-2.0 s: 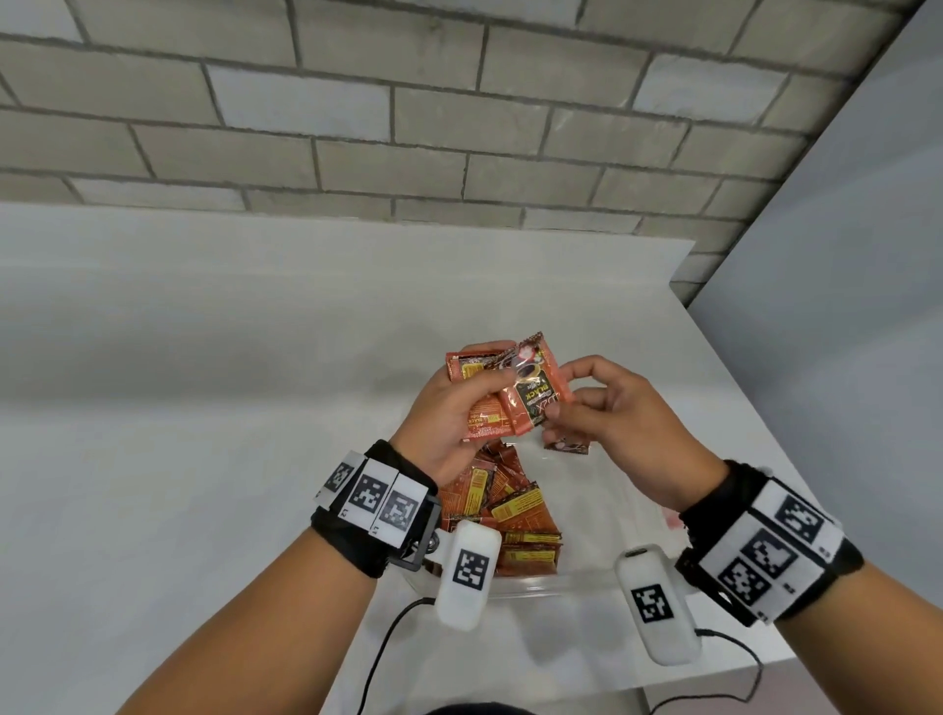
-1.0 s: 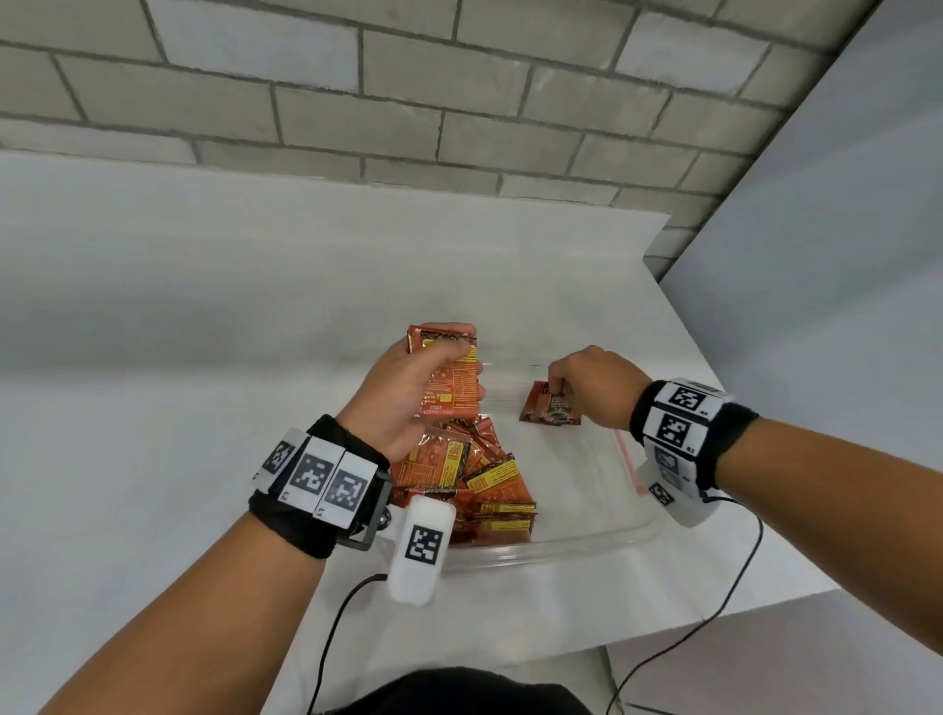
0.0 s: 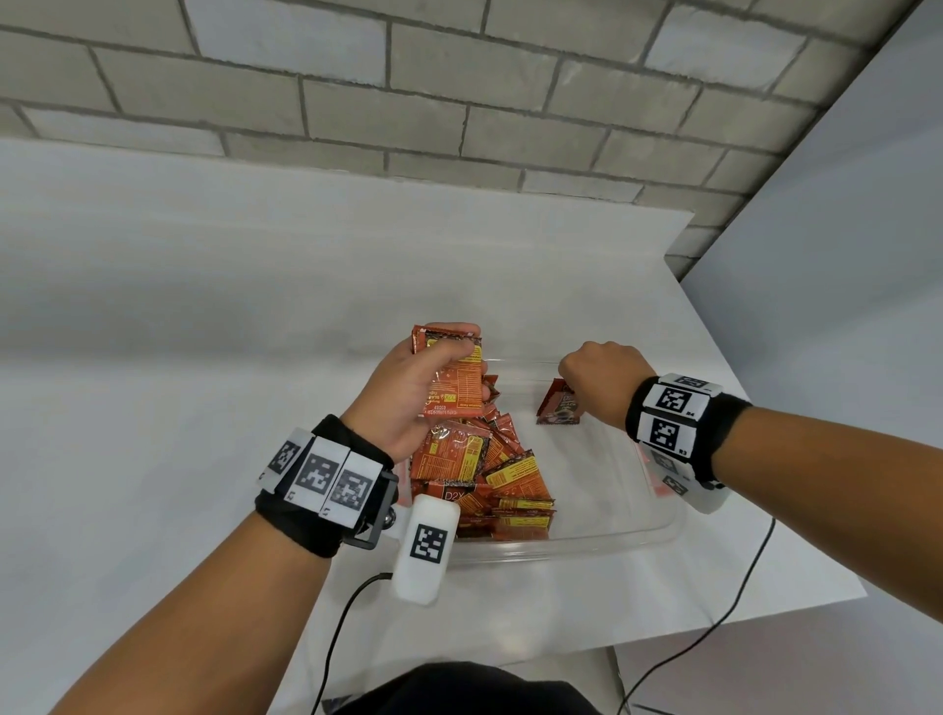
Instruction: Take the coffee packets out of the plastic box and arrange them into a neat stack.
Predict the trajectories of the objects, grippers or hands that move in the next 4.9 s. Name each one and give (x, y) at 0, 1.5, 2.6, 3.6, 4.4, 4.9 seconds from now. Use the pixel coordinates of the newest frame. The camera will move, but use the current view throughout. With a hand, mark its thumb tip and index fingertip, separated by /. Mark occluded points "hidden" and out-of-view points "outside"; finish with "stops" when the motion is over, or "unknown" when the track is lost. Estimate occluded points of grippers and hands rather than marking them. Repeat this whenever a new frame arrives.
small bunch of orange coffee packets: (451, 372) (451, 371) (462, 354) (445, 361) (447, 371) (467, 380)
orange coffee packet: hidden hidden (514, 355) (562, 404) (562, 405) (576, 408)
orange coffee packet: hidden hidden hidden (452, 368) (453, 377) (493, 392)
left hand: (471, 343)/(482, 328) (468, 341)/(480, 329) (508, 352)/(518, 346) (478, 334)/(481, 333) (477, 344)/(479, 342) (496, 368)/(505, 357)
right hand: (591, 380)/(593, 386) (577, 422)/(594, 426) (518, 408)/(527, 392) (579, 398)/(572, 400) (586, 381)/(587, 383) (551, 352)/(548, 340)

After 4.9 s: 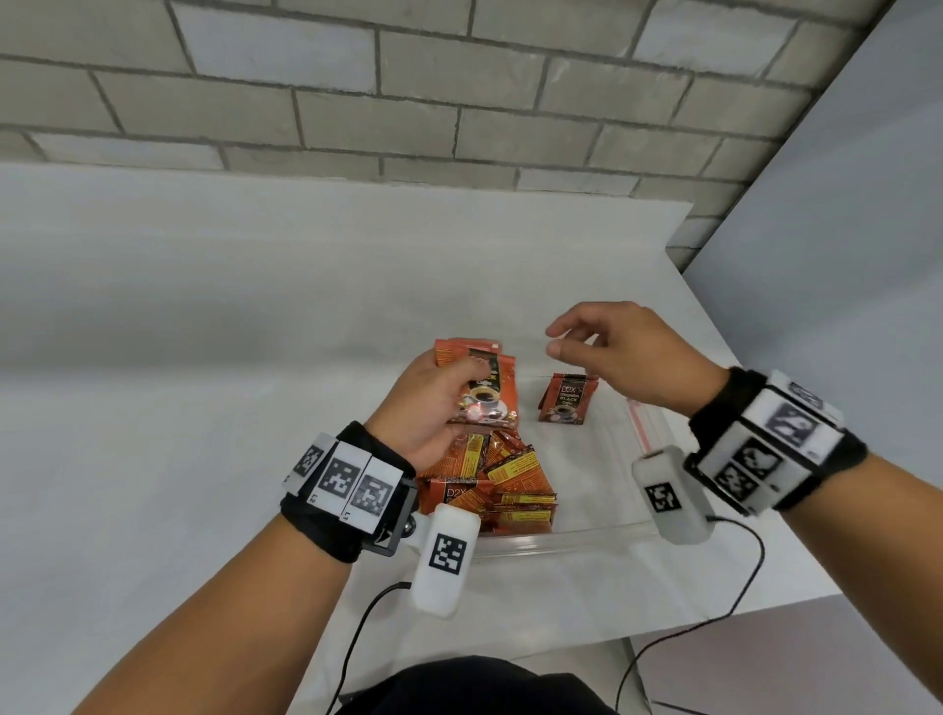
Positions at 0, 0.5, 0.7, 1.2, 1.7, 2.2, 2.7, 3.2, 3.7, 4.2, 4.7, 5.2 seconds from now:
small bunch of orange coffee packets: (464, 377) (476, 377) (492, 384) (450, 362) (432, 362) (432, 363) (434, 365) (491, 381) (481, 373) (487, 373) (472, 374) (444, 375)
orange coffee packet: (488, 388) (527, 370) (537, 378) (571, 401) (568, 402) (564, 399) (567, 400) (572, 402) (572, 402) (572, 402) (572, 402) hidden
orange coffee packet: hidden hidden hidden hidden hidden hidden hidden (518, 383) (525, 367) (544, 380) (594, 403) (565, 405)
left hand: (493, 365)/(500, 354) (519, 340)/(530, 347) (532, 396)/(540, 365) (478, 328)/(480, 325) (455, 327)/(460, 324) (454, 328)/(460, 324) (455, 332)/(463, 328) (531, 365)/(534, 352) (522, 363)/(528, 342) (523, 375)/(533, 340) (503, 361)/(503, 341) (469, 357)/(474, 342)
right hand: (546, 347)/(544, 336) (547, 365)/(556, 351) (555, 356)/(546, 335) (589, 388)/(590, 391) (590, 394)/(592, 393) (583, 379)/(590, 377) (583, 384)/(597, 370) (534, 375)/(524, 337) (549, 401)/(555, 367) (561, 363)/(553, 330) (612, 382)/(603, 382) (586, 392)/(580, 394)

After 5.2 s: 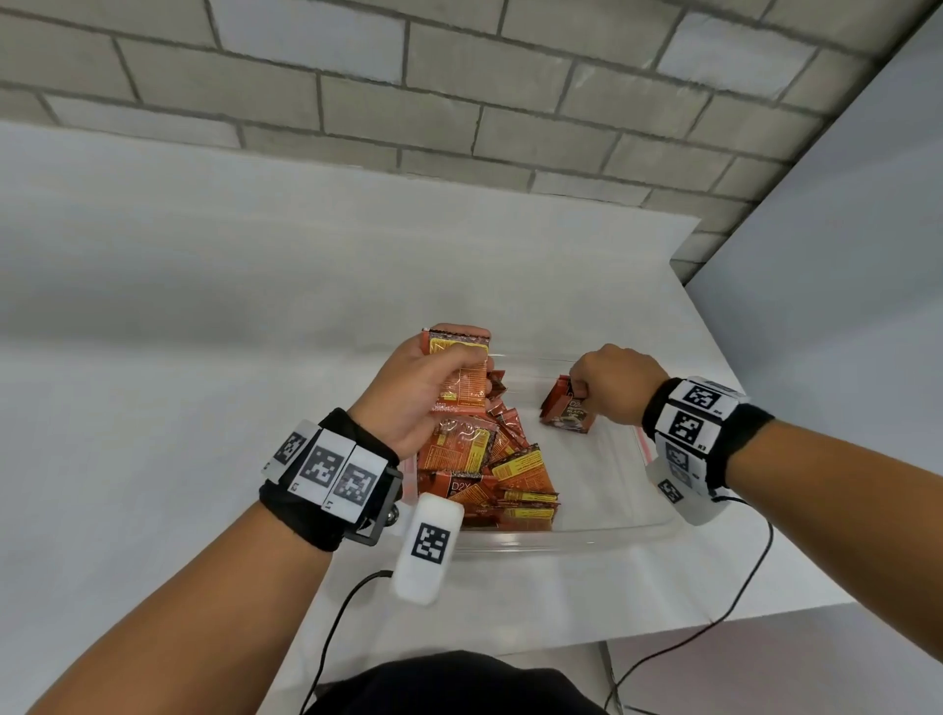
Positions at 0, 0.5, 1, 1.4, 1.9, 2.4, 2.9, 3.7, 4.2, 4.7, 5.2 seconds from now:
small bunch of orange coffee packets: (458, 369) (471, 371) (473, 367) (505, 372) (594, 358) (623, 401) (589, 408) stops
left hand: (485, 352)/(490, 337) (494, 351)/(499, 338) (495, 349)/(499, 333) (509, 362)/(510, 351) (565, 345)/(573, 340) (595, 352)/(586, 376) (576, 348)/(557, 384) (577, 362)/(565, 396) (572, 360)/(559, 389) (469, 292)/(479, 313) (419, 393)/(411, 368)
right hand: (590, 395)/(584, 398) (600, 386)/(594, 389) (591, 387)/(594, 385) (571, 361)/(577, 354) (592, 403)/(602, 394) (627, 391)/(620, 386) (602, 414)/(597, 409) (595, 393)/(589, 383) (592, 405)/(595, 389) (542, 440)/(539, 422) (530, 460)/(520, 450)

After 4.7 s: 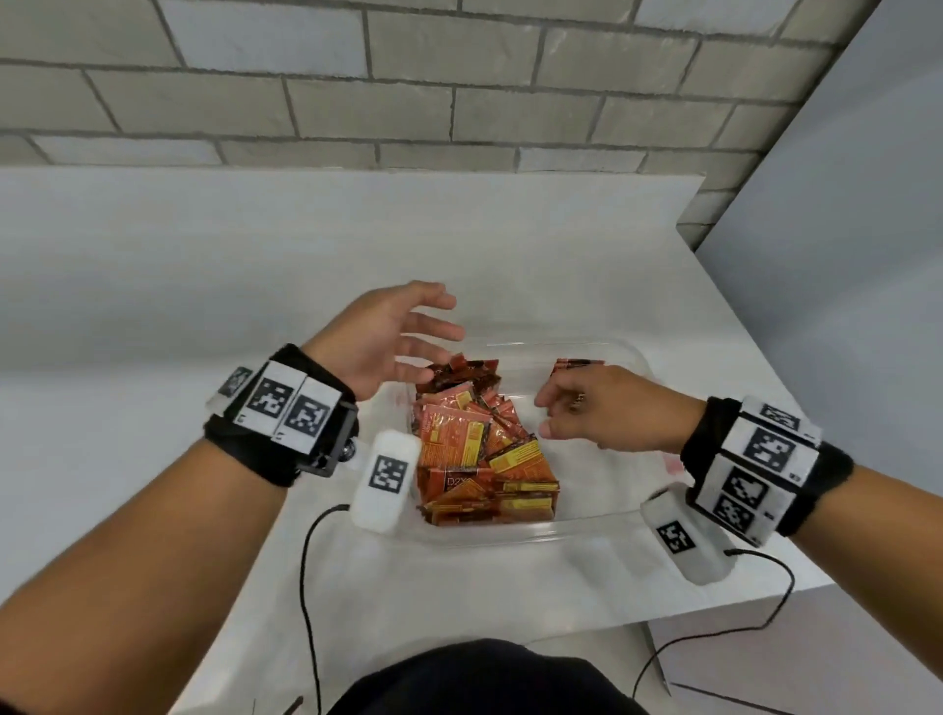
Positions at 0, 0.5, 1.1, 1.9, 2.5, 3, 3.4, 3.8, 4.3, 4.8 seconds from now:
thick bunch of orange coffee packets: hidden (527, 460) (515, 485) (525, 485) (542, 371) (525, 360) (516, 359) (516, 336) (531, 346) (541, 344)
left hand: (442, 285)/(458, 305) (408, 391)/(399, 366) (408, 389)/(402, 362) (408, 387)/(399, 361) (466, 357)/(475, 343) (513, 322)/(533, 327) (530, 348)/(546, 329) (510, 339)/(521, 313) (501, 337)/(520, 330) (522, 358)/(536, 335)
right hand: (535, 428)/(534, 409) (527, 449)/(516, 440) (505, 510)/(507, 485) (522, 493)/(522, 469) (531, 371)/(529, 358) (521, 352)/(520, 317) (513, 345)/(516, 278) (545, 329)/(540, 305) (571, 345)/(555, 323) (582, 345)/(570, 321)

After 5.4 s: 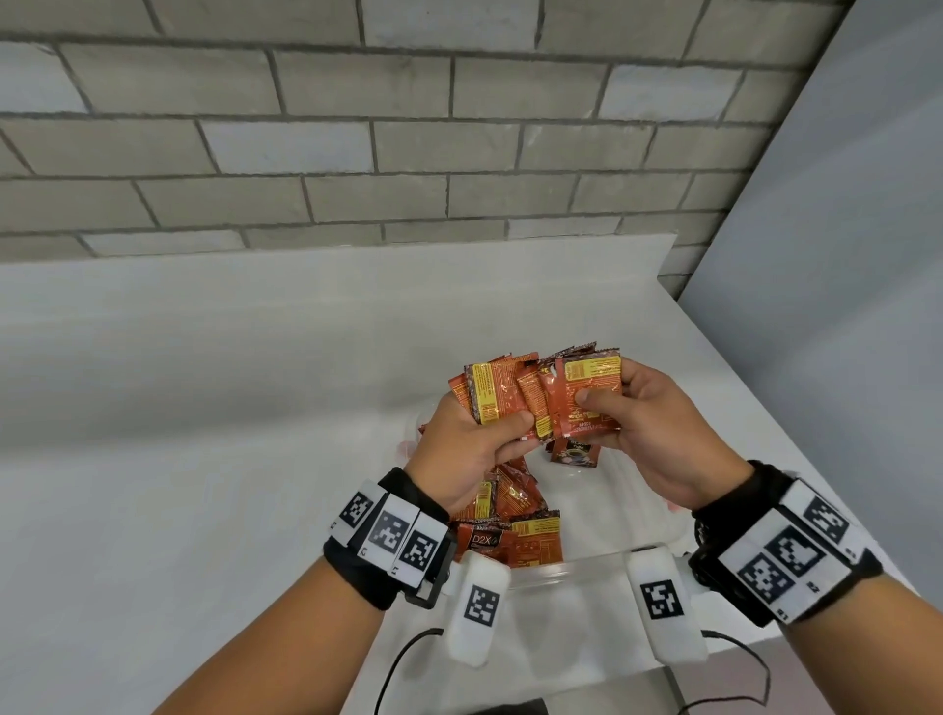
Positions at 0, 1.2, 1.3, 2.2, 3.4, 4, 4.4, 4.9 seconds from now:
thick bunch of orange coffee packets: (539, 395) (536, 392) (532, 397) (543, 396) (491, 392) (468, 392) stops
orange coffee packet: hidden hidden hidden hidden (526, 398) (579, 436) stops
left hand: (533, 411)/(535, 378) (551, 384)/(566, 382) (548, 387)/(562, 394) (552, 365)/(561, 372) (524, 395)/(534, 379) (490, 360)/(495, 364) (492, 374)/(495, 376) (492, 374)/(495, 375)
right hand: (576, 393)/(563, 371) (530, 390)/(520, 372) (530, 404)/(538, 334) (509, 456)/(512, 343) (541, 438)/(534, 417) (598, 418)/(592, 418) (598, 432)/(598, 433) (589, 432)/(596, 426)

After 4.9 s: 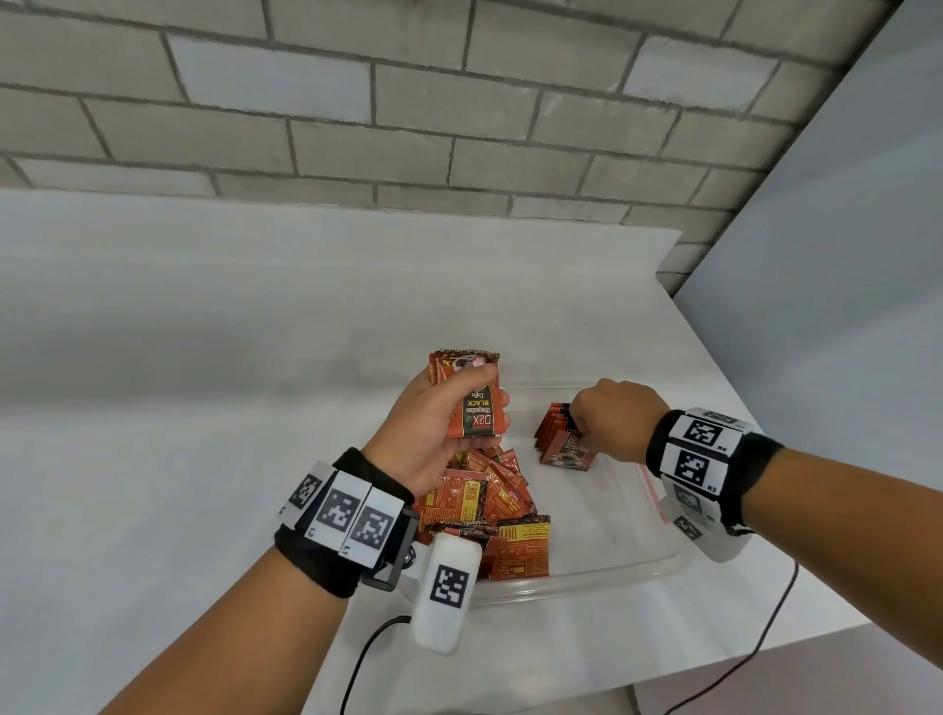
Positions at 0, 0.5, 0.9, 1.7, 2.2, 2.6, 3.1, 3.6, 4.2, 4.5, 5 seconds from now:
thick bunch of orange coffee packets: (467, 392) (469, 392) (478, 398) (483, 386) (489, 397) (457, 383) (446, 392) (445, 393) (469, 410) (490, 416) (457, 381)
orange coffee packet: (473, 400) (475, 398) (497, 403) (562, 393) (573, 389) (579, 447) (564, 448) (569, 451) (579, 462) stops
orange coffee packet: hidden hidden hidden hidden hidden (460, 386) (449, 395) (448, 396) (481, 413) (519, 415) (513, 391)
left hand: (497, 368)/(497, 368) (497, 369)/(499, 371) (499, 379)/(509, 380) (510, 370)/(525, 360) (533, 409)/(539, 376) (482, 357)/(492, 366) (467, 363)/(479, 368) (466, 367)/(478, 372) (492, 395)/(500, 385) (522, 386)/(537, 390) (500, 379)/(510, 364)
right hand: (585, 433)/(592, 427) (585, 442)/(598, 423) (586, 433)/(603, 418) (551, 402)/(548, 383) (592, 382)/(573, 373) (584, 431)/(578, 431) (580, 445)/(578, 451) (590, 436)/(583, 434) (566, 411)/(574, 407) (527, 408)/(529, 383) (527, 425)/(536, 371)

